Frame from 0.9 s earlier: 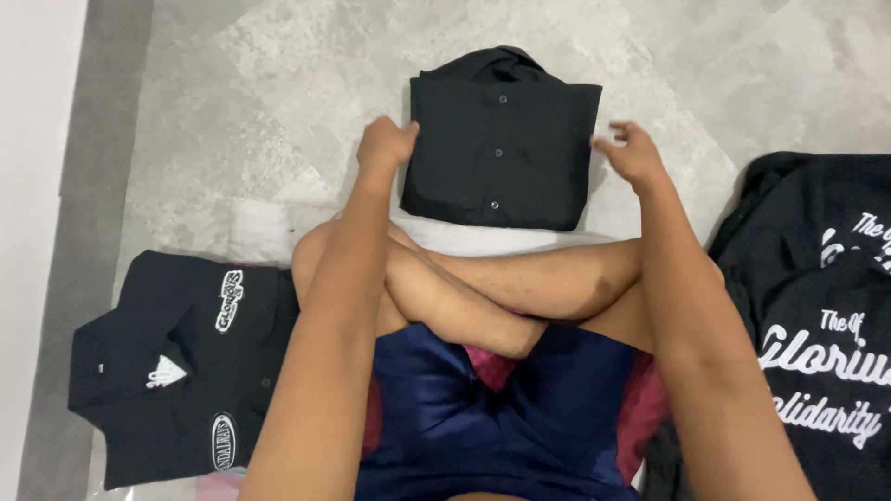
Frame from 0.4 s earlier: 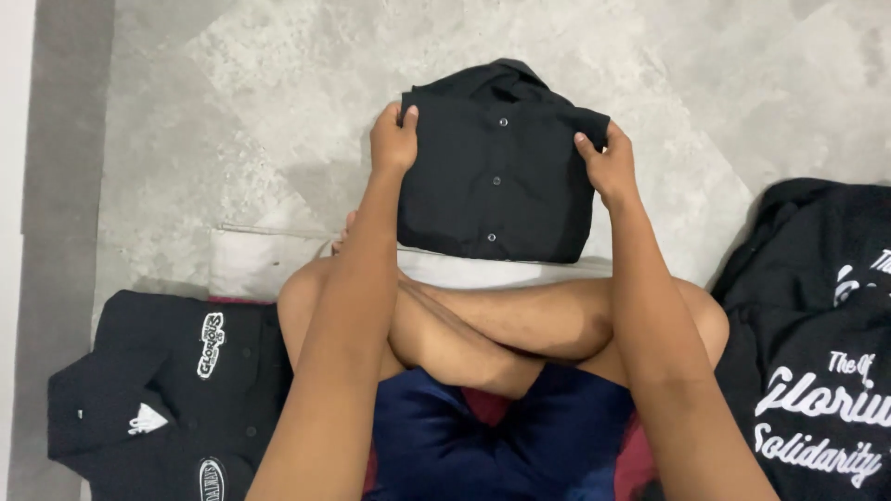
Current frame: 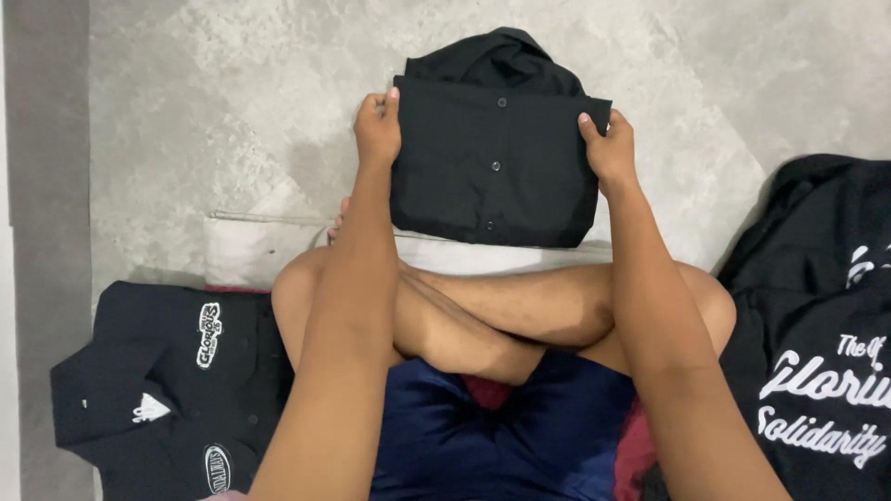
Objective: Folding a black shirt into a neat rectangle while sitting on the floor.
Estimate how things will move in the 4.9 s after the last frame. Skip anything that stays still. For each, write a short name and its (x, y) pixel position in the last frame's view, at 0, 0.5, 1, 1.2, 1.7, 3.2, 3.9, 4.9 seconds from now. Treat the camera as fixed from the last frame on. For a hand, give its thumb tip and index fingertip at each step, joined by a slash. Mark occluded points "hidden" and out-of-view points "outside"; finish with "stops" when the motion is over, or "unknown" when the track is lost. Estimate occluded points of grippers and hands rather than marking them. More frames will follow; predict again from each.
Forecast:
black button-up shirt: (497, 146) (495, 150) (493, 148) (493, 148) (468, 164) (511, 156) (510, 160) (507, 163)
left hand: (396, 90)/(396, 110) (440, 116)/(414, 76) (474, 149)/(461, 108) (452, 140)/(433, 106) (545, 199)/(520, 163) (430, 131)/(417, 132) (420, 130)/(410, 123) (425, 98)/(420, 97)
right hand: (582, 115)/(585, 117) (558, 129)/(596, 88) (529, 154)/(561, 114) (555, 147)/(601, 116) (530, 174)/(532, 165) (586, 154)/(595, 152) (599, 149)/(625, 134) (596, 111)/(603, 107)

